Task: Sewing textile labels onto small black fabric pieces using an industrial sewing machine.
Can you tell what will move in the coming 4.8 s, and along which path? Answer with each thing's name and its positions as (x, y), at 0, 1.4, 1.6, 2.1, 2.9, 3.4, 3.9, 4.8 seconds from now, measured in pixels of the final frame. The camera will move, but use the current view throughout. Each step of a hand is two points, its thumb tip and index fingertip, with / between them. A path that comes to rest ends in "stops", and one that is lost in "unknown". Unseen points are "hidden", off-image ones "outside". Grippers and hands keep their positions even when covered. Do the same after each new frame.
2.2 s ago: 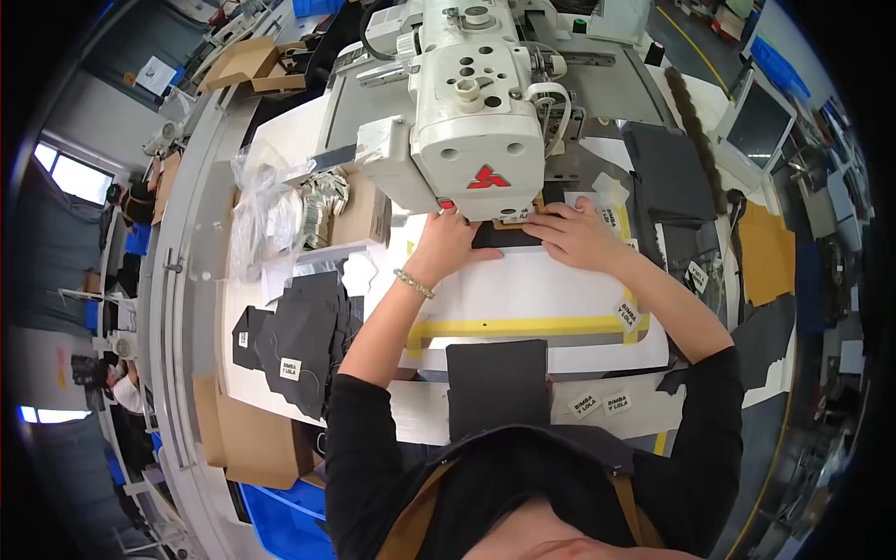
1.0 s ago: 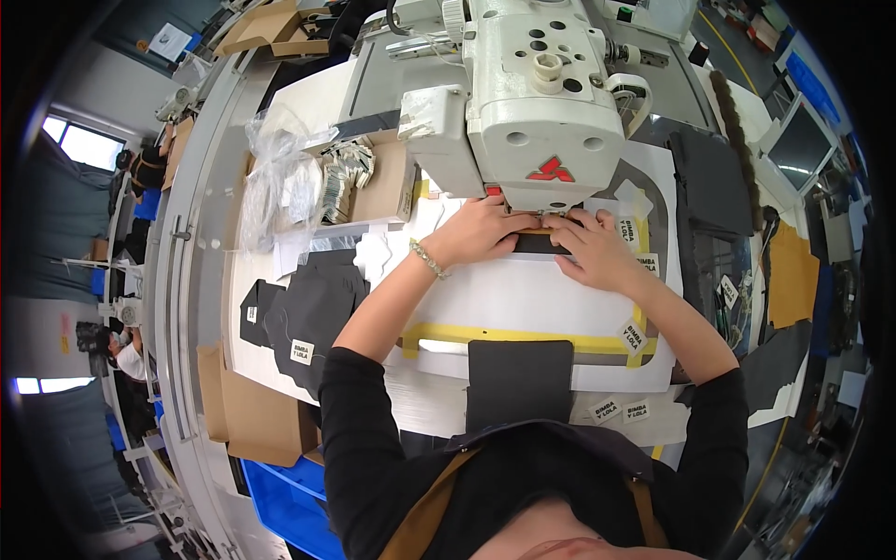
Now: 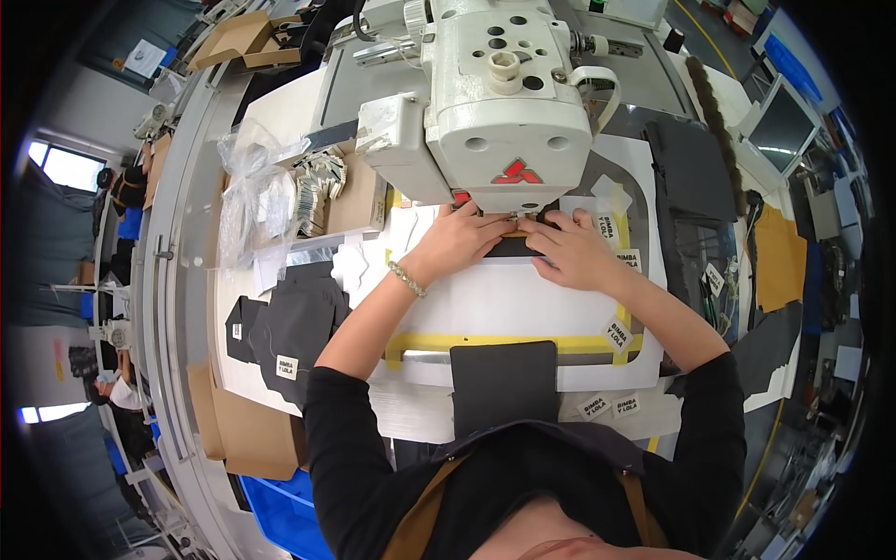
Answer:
black fabric piece with label: (512, 238) (510, 221) (520, 224) (528, 223) (536, 221) (546, 244) (518, 323) (513, 344)
green thread snips: (707, 302) (707, 302) (707, 302) (707, 302) (707, 302) (707, 302) (701, 296) (684, 280)
left hand: (496, 240)/(512, 227) (480, 225)/(472, 196) (474, 239)/(474, 205) (482, 252)/(497, 242) (494, 242)/(502, 237) (511, 285)/(520, 280) (531, 386)/(549, 361) (544, 394)/(555, 388)
right hand: (537, 260)/(533, 241) (546, 232)/(553, 232) (567, 242)/(569, 241) (573, 243)/(573, 237) (579, 237)/(571, 225) (601, 283)/(590, 272) (670, 302)/(678, 288) (686, 282)/(683, 270)

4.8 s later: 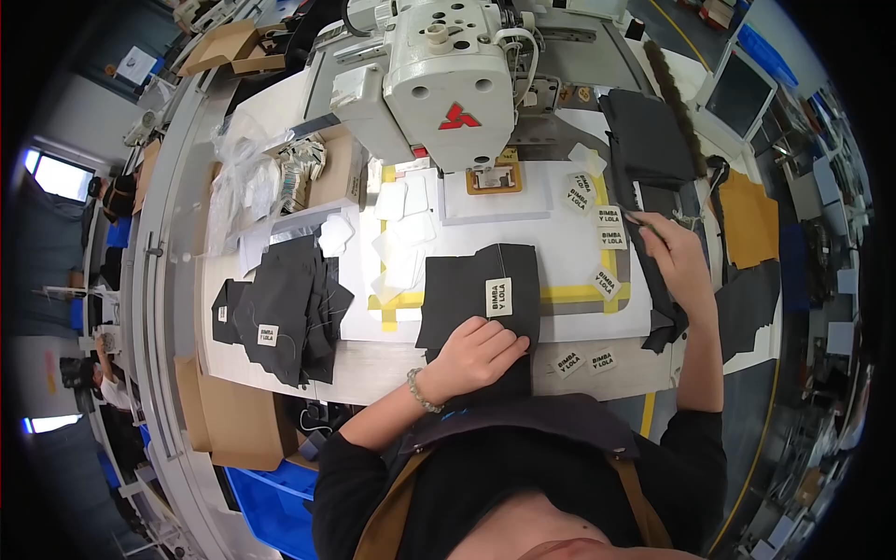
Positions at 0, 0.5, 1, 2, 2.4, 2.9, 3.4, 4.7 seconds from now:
black fabric piece with label: (479, 297) (479, 299) (474, 295) (315, 273) (286, 315) stops
green thread snips: (640, 224) (518, 221) (510, 221) (701, 208) (704, 218) (682, 246) (674, 264) (668, 265)
small white backing piece: hidden hidden hidden hidden hidden hidden (392, 272) (492, 239)
left hand: (514, 347)/(524, 339) (513, 349)/(523, 339) (502, 345)/(510, 334) (242, 301)/(261, 277) (246, 341)/(230, 315) (271, 313)/(244, 287) (399, 286)/(387, 270) (487, 244)/(483, 238)
right hand: (643, 228)/(640, 219) (532, 224)/(509, 209) (520, 227)/(505, 215) (692, 200)/(695, 183) (700, 212)/(703, 199) (676, 241)/(682, 226) (673, 257)/(678, 242) (505, 246)/(504, 236)

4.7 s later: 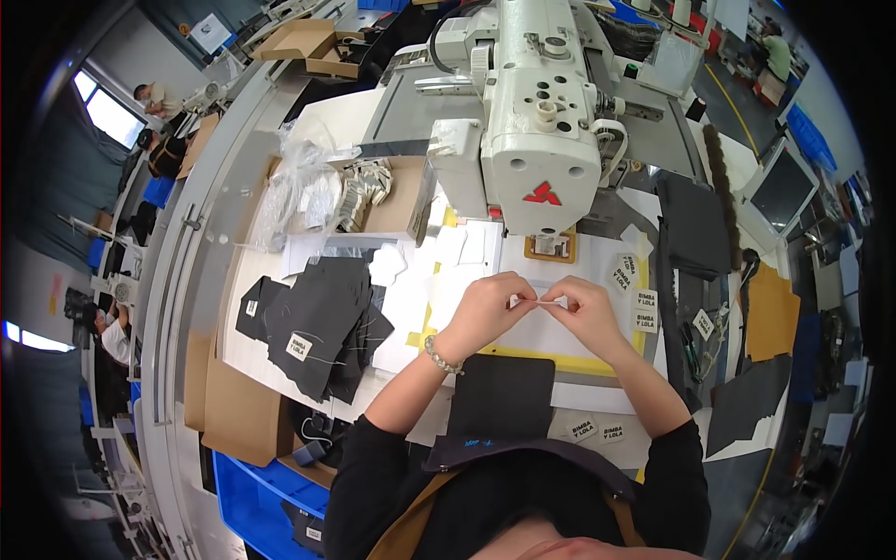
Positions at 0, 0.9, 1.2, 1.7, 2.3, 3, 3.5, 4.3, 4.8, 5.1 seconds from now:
small white backing piece: (538, 301) (551, 272) (551, 258) (548, 246) stops
left hand: (532, 305)/(529, 299) (540, 314)/(550, 275) (546, 307)/(549, 265) (531, 294)/(518, 245) (563, 294)/(558, 251) (552, 283)/(559, 254) (543, 304)/(551, 280) (511, 379)/(523, 364) (504, 382)/(522, 367) (502, 386)/(520, 371)
right hand: (548, 310)/(548, 300) (555, 319)/(559, 279) (553, 309)/(562, 268) (553, 300)/(558, 265) (556, 302)/(561, 272) (557, 303)/(564, 274) (570, 298)/(574, 269) (566, 392)/(556, 377) stops

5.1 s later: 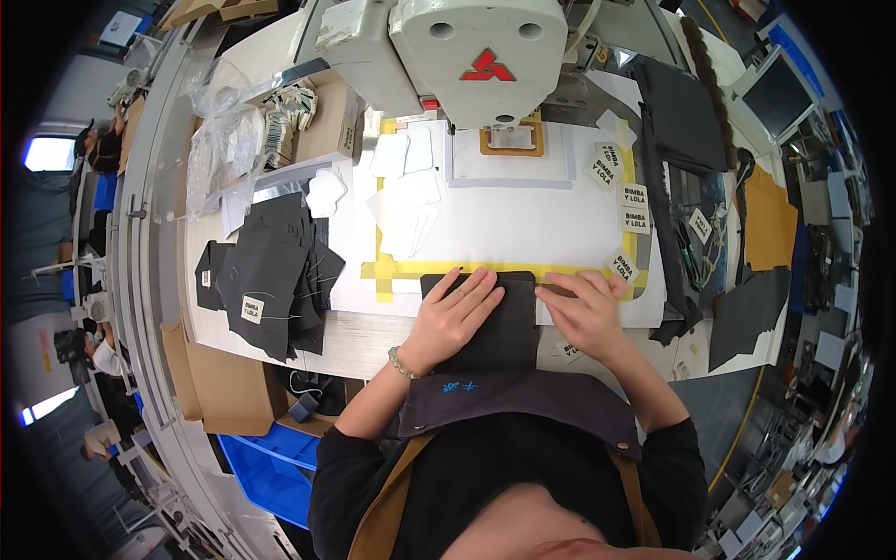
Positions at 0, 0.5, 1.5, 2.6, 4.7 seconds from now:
black fabric piece: (480, 325) (480, 322) (578, 206) (511, 144) (510, 146)
left hand: (478, 308)/(496, 288) (492, 291)/(503, 281) (531, 249)/(549, 227) (471, 183)/(482, 167) (462, 199)/(461, 181)
right hand: (554, 306)/(541, 292) (550, 318)/(535, 305) (593, 247)/(607, 187) (557, 183)/(543, 165) (570, 192)/(559, 175)

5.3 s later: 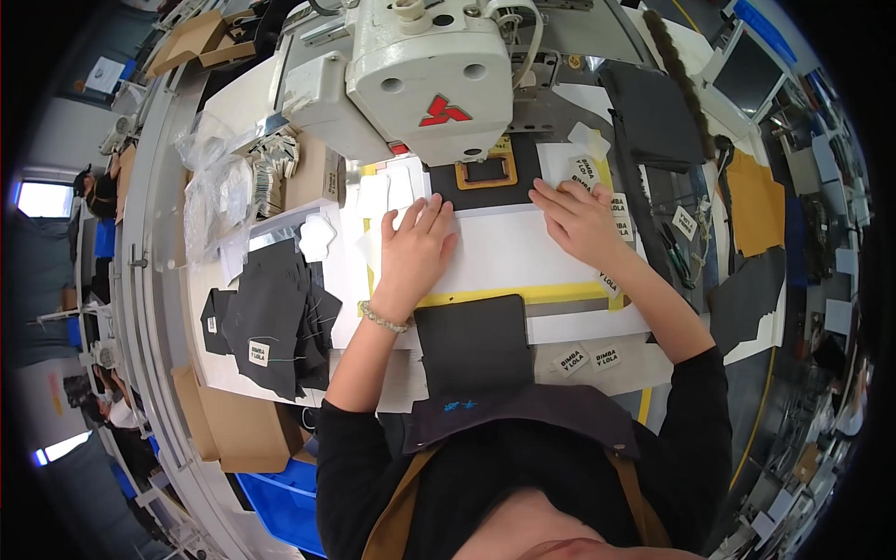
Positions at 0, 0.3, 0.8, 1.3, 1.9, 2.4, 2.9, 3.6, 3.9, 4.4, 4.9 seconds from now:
white BIMBA Y LOLA label: (573, 360) (573, 360) (568, 359) (507, 214) (479, 165) (481, 166) (483, 164) (485, 168) (482, 170) (482, 170) hidden
left hand: (448, 236)/(446, 205) (442, 229)/(442, 199) (462, 251)/(464, 217) (488, 224)/(491, 212) (477, 206)/(477, 183) (493, 213)/(486, 175) (499, 215)/(485, 176) (483, 215)/(451, 161) (482, 216)/(453, 160) (476, 217)/(453, 164) (462, 203)/(439, 159)
right hand: (549, 216)/(536, 195) (589, 296)/(584, 280) (583, 360)/(580, 355) (509, 230)/(505, 215) (495, 170)/(488, 163) (495, 173)/(489, 164) (510, 203)/(501, 175) (507, 197)/(485, 173) (506, 198)/(485, 174) (507, 202)/(487, 178) (502, 183)/(486, 161)

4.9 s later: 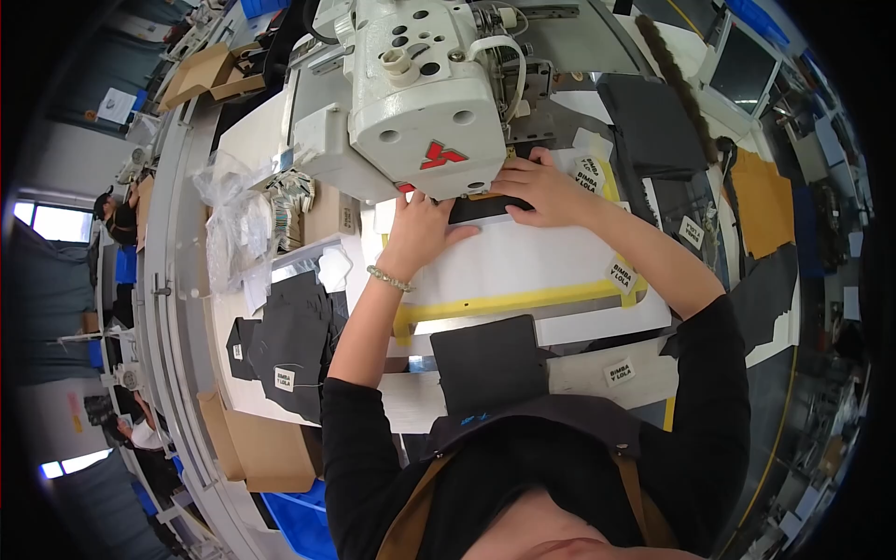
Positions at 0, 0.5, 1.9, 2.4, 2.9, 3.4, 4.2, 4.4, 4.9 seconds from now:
black fabric piece: (483, 202) (480, 203) (455, 217) (458, 216) (466, 218) (473, 209) (472, 205) (476, 204) (488, 206)
white BIMBA Y LOLA label: hidden hidden (459, 202) (466, 199) (473, 198) (476, 197) stops
left hand: (475, 232)/(450, 190) (477, 231)/(451, 193) (457, 232)/(470, 215) (465, 230)/(481, 214) (464, 231)/(479, 216) (455, 215)/(471, 200) (446, 220)/(460, 200) (445, 225)/(456, 202) (458, 237)/(469, 228)
right hand: (512, 210)/(495, 190) (515, 208)/(500, 189) (512, 235)/(503, 220) (511, 234)/(501, 220) (509, 237)/(507, 227) (508, 217)/(515, 216) (503, 209)/(518, 210) (517, 216)/(528, 216) (533, 228)/(533, 214)

